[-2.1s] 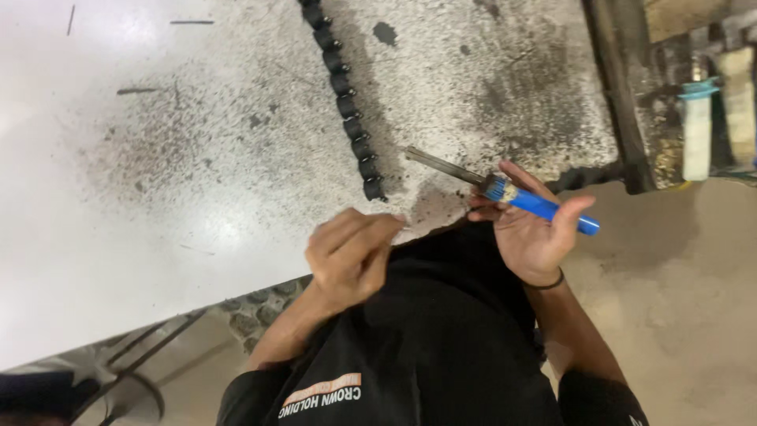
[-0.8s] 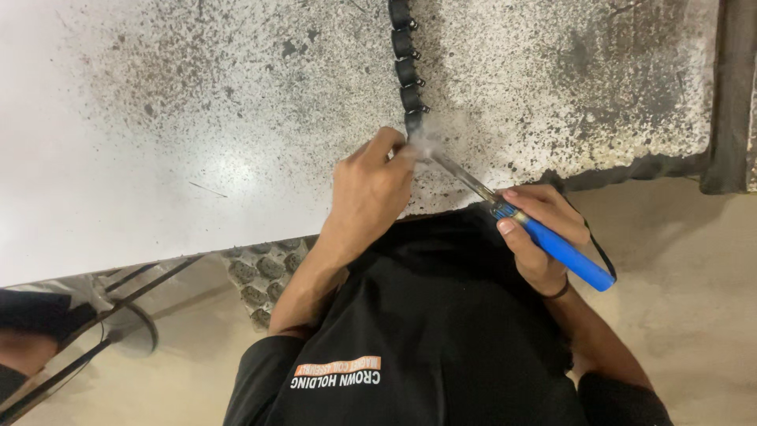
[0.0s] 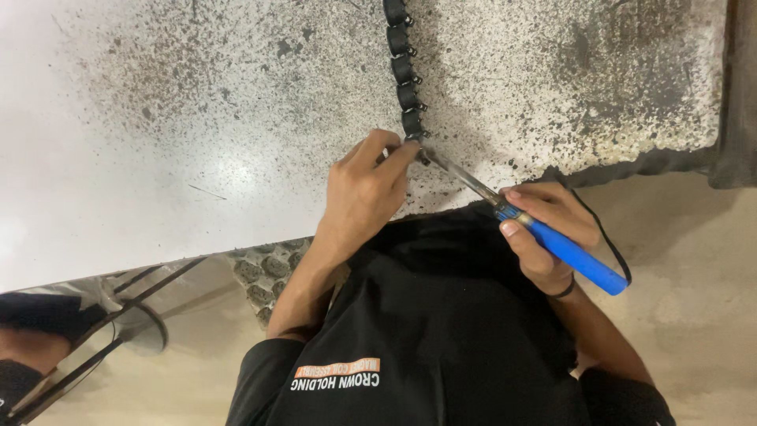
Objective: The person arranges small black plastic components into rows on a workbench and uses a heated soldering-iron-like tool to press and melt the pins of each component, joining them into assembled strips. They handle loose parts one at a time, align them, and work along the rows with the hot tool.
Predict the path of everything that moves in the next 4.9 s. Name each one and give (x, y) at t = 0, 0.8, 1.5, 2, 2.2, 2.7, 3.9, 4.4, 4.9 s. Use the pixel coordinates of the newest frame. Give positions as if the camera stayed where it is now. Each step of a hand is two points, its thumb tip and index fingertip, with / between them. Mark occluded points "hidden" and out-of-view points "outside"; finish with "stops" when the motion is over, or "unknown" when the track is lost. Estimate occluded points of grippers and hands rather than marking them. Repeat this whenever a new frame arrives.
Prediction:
blue-handled soldering iron: (520, 219) (526, 216) (532, 182) (533, 180) (545, 176) (536, 180) (538, 147) (539, 145) (546, 140)
left hand: (403, 158)/(415, 144) (412, 154)/(417, 142) (414, 134)/(417, 120) (412, 126)/(418, 113) (414, 133)/(418, 117) (413, 132)/(417, 118) (402, 99)/(411, 79) (408, 96)/(414, 88) (410, 104)/(414, 94)
right hand: (510, 221)/(518, 191) (521, 218)/(526, 185) (527, 187)/(530, 158) (526, 187)/(529, 157) (536, 188)/(539, 156) (536, 187)/(537, 156) (535, 153)/(537, 123) (532, 151)/(532, 122) (542, 150)/(544, 119)

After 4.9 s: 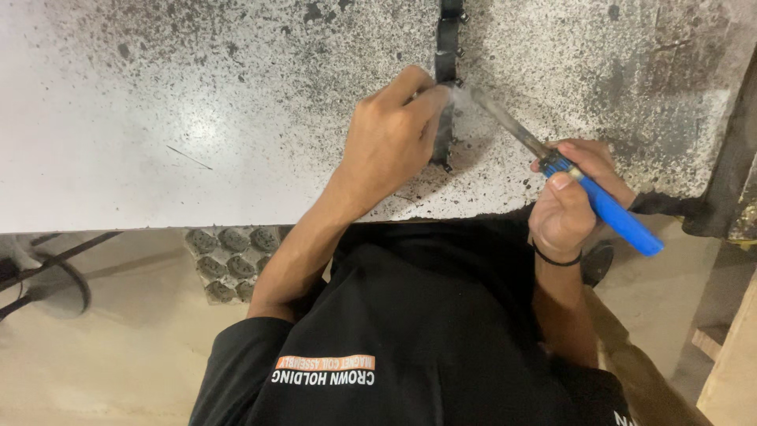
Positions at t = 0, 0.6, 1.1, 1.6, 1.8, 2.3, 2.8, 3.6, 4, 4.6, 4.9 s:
blue-handled soldering iron: (563, 170) (557, 171) (566, 145) (561, 146) (563, 142) (569, 138) (563, 137) (576, 108) (567, 108) stops
thin solder wire: hidden hidden (449, 55) hidden hidden hidden hidden (329, 187) (332, 190) (337, 189) (338, 186)
left hand: (438, 108)/(445, 98) (438, 103)/(444, 90) (418, 86)/(427, 66) (439, 78)/(443, 67) (433, 73)/(444, 59) (434, 74)/(445, 65) (434, 74)/(444, 61) (421, 19)/outside (439, 34)/(451, 22) (439, 44)/(447, 32) (438, 35)/(446, 28)
right hand: (558, 180)/(565, 150) (553, 178)/(558, 149) (563, 158)/(572, 124) (555, 151)/(561, 121) (557, 151)/(559, 119) (563, 147)/(566, 115) (560, 146)/(563, 114) (569, 116)/(584, 84) (563, 117)/(569, 86) stops

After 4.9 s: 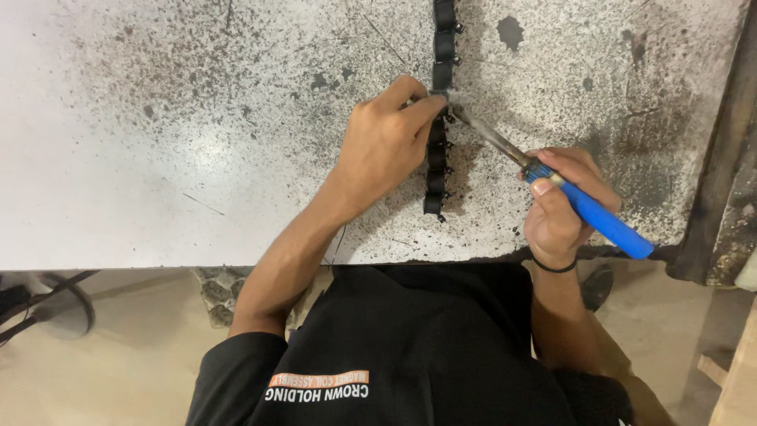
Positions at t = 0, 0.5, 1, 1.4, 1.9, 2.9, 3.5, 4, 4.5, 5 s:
blue-handled soldering iron: (549, 180) (552, 178) (566, 152) (557, 147) (557, 146) (559, 145) (579, 121) (565, 117) stops
thin solder wire: (341, 240) (341, 241) (328, 224) (340, 226) (338, 226) (346, 220) (316, 236) (339, 212) (342, 211) (340, 222)
left hand: (431, 108)/(439, 102) (433, 104)/(440, 95) (387, 14)/outside (429, 84)/(439, 70) (439, 79)/(444, 71) (439, 77)/(444, 71) (409, 37)/(423, 25) (431, 48)/(445, 38) stops
right hand: (546, 183)/(551, 155) (550, 183)/(551, 156) (555, 157)/(560, 129) (543, 152)/(550, 122) (547, 151)/(550, 122) (550, 150)/(557, 121) (578, 131)/(589, 100) (554, 124)/(565, 91) (558, 121)/(563, 95) (557, 119)/(567, 90)

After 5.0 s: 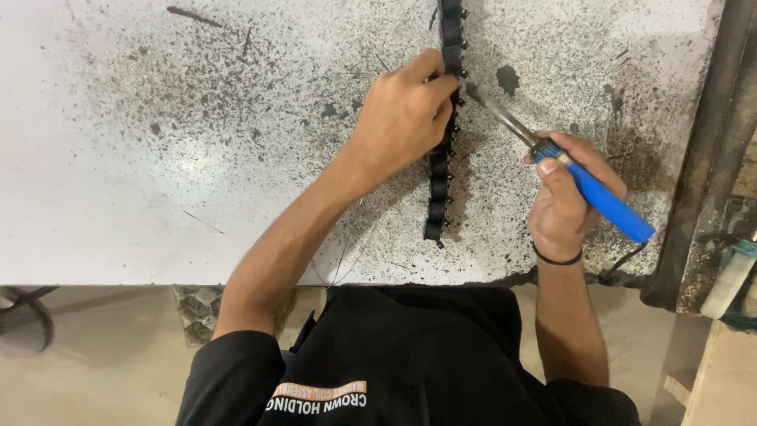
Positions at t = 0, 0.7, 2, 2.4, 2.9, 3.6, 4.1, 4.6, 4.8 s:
blue-handled soldering iron: (557, 159) (586, 134) (570, 123) (559, 125) (573, 123) (572, 86) (567, 86) (578, 85) (573, 86)
thin solder wire: (343, 248) (340, 257) (352, 209) (354, 211) (350, 220) (366, 199) (348, 201) (357, 197) (370, 204)
left hand: (442, 92)/(449, 85) (450, 76)/(473, 69) (440, 64)/(449, 56) (440, 64)/(451, 52) (446, 54)/(446, 52) (437, 32)/(449, 17) (440, 31)/(446, 25) stops
right hand: (549, 164)/(558, 138) (579, 146)/(602, 123) (564, 127)/(573, 105) (553, 130)/(562, 107) (572, 127)/(592, 104) (567, 89)/(571, 65) (566, 82)/(566, 64) (572, 87)/(577, 67) (569, 86)/(571, 64)

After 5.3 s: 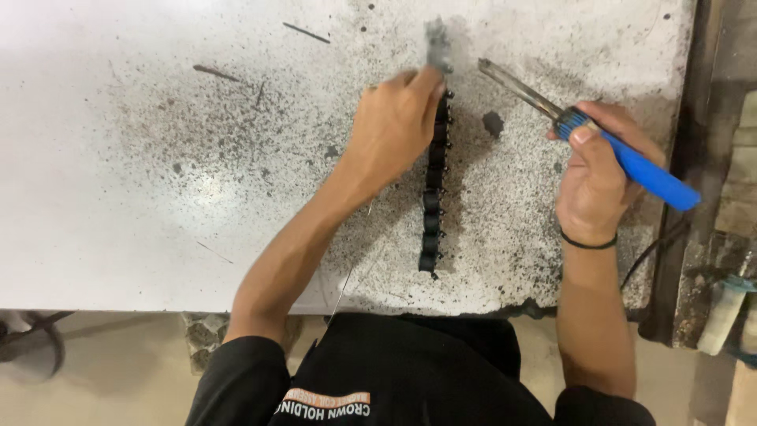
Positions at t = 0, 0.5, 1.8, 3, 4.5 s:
blue-handled soldering iron: (584, 130) (555, 109) (551, 105) (542, 83) (548, 82)
thin solder wire: (364, 231) (353, 229) (352, 239) (342, 235) (354, 216)
left hand: (437, 75)/(442, 73) (422, 57)/(440, 42) (432, 60)/(435, 54) (430, 27)/(436, 24) (431, 27)/(433, 28)
right hand: (576, 130)/(578, 109) (552, 106)/(556, 86) (553, 103)/(553, 86) (559, 92)/(559, 74) (564, 89)/(560, 72)

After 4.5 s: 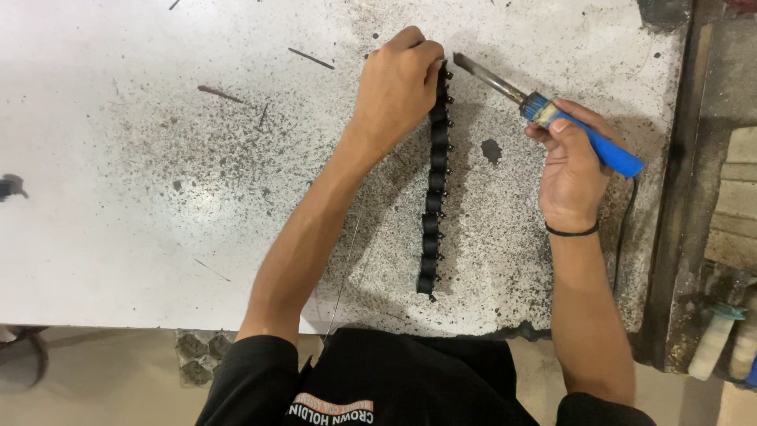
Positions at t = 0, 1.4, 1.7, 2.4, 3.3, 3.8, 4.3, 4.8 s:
blue-handled soldering iron: (546, 115) outside outside hidden hidden hidden hidden hidden
thin solder wire: (354, 237) hidden hidden (244, 263) (216, 234) stops
handful of small black plastic components: hidden hidden hidden outside outside outside outside (108, 152)
handful of small black plastic components: hidden hidden hidden outside outside outside (13, 120) (142, 116)
right hand: (562, 123)/(558, 106) outside outside (281, 234)/(264, 236) (217, 233)/(175, 181) (214, 232)/(173, 182) (216, 230)/(178, 182) (211, 172)/(154, 80)

